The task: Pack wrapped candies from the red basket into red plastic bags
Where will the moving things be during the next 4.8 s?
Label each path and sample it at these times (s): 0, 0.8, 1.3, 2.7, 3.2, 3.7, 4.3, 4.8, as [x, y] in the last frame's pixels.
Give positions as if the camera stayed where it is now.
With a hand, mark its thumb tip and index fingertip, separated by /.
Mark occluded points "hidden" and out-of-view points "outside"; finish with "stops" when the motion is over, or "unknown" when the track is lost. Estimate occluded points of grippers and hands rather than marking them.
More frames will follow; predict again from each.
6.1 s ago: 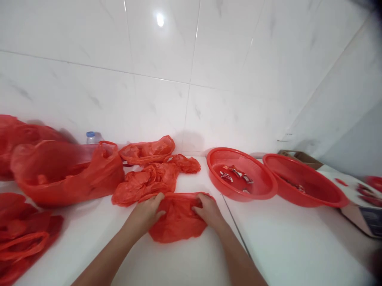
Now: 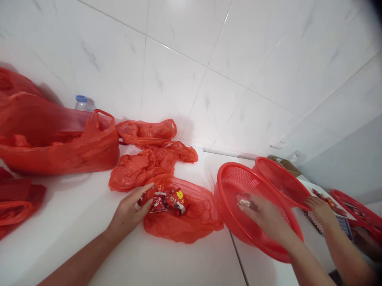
red plastic bag: [182, 214] [180, 211] [180, 211] [186, 198] [172, 209] [172, 211] [170, 203] [165, 207]
red plastic basket: [258, 210] [258, 210] [259, 206] [274, 170] stops
handful of wrapped candies: [167, 202] [167, 202] [167, 202] hidden [160, 212] [162, 209] hidden hidden
left hand: [152, 198]/[153, 184] [152, 198]/[153, 183] [152, 199]/[151, 184] [130, 149]/[120, 112] [86, 227]/[77, 182] [147, 204]/[149, 204] [158, 180]/[158, 179] [157, 183]/[158, 182]
right hand: [239, 205]/[240, 208] [223, 217]/[221, 204] [240, 223]/[226, 208] [251, 219]/[251, 209] [218, 241]/[239, 208] [197, 205]/[196, 194] [190, 180]/[190, 190] [170, 187]/[164, 178]

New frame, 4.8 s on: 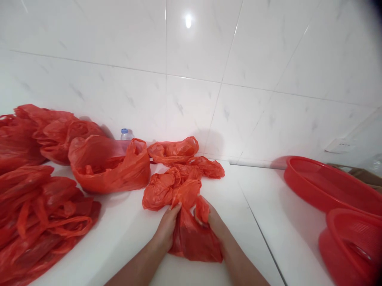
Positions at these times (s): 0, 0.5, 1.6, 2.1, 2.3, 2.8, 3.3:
red plastic bag: [193, 230] [198, 232] [196, 238] [199, 243] [200, 242] [206, 234] [214, 234]
left hand: [184, 203]/[185, 201] [189, 214]/[179, 194] [186, 211]/[186, 216] [190, 224]/[192, 227] [191, 226]/[196, 226] [190, 225]/[194, 226] [215, 284]/outside
right hand: [197, 209]/[191, 198] [194, 209]/[194, 212] [198, 218]/[194, 202] [202, 212]/[195, 204] [205, 211]/[198, 202] [219, 201]/[218, 197] [227, 198]/[230, 198]

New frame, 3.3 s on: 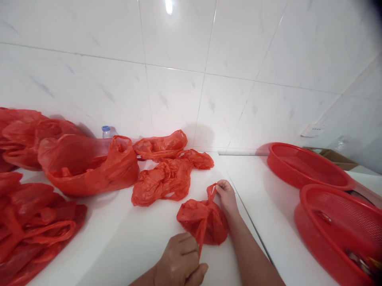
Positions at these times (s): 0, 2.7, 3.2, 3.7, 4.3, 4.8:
red plastic bag: [203, 220] outside outside outside stops
left hand: [203, 263]/[192, 277] outside unknown

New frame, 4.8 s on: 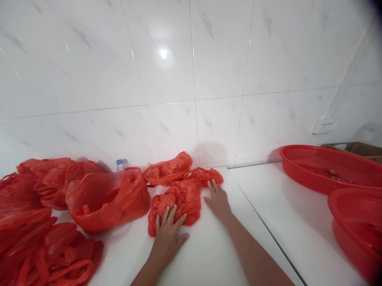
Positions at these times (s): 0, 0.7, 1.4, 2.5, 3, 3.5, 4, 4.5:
red plastic bag: [207, 177] [230, 212] [220, 259] [228, 230] [229, 245] [225, 253] [220, 249] [224, 249]
left hand: [183, 233]/[186, 215] [182, 211]/[180, 202] [219, 244]/[216, 222] [192, 222]/[194, 220] [189, 231]/[190, 229] unknown
right hand: [207, 197]/[210, 183] [246, 235]/[241, 227] [222, 264]/[221, 247] [271, 222]/[273, 208] unknown

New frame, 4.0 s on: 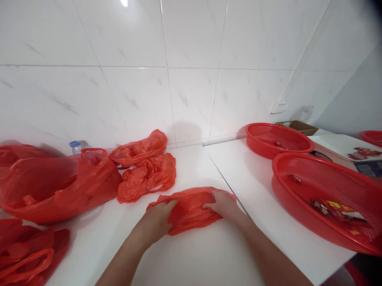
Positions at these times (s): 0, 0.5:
left hand: [167, 222]/[181, 201] [192, 229]/[200, 221]
right hand: [205, 204]/[208, 199] [202, 212]/[204, 190]

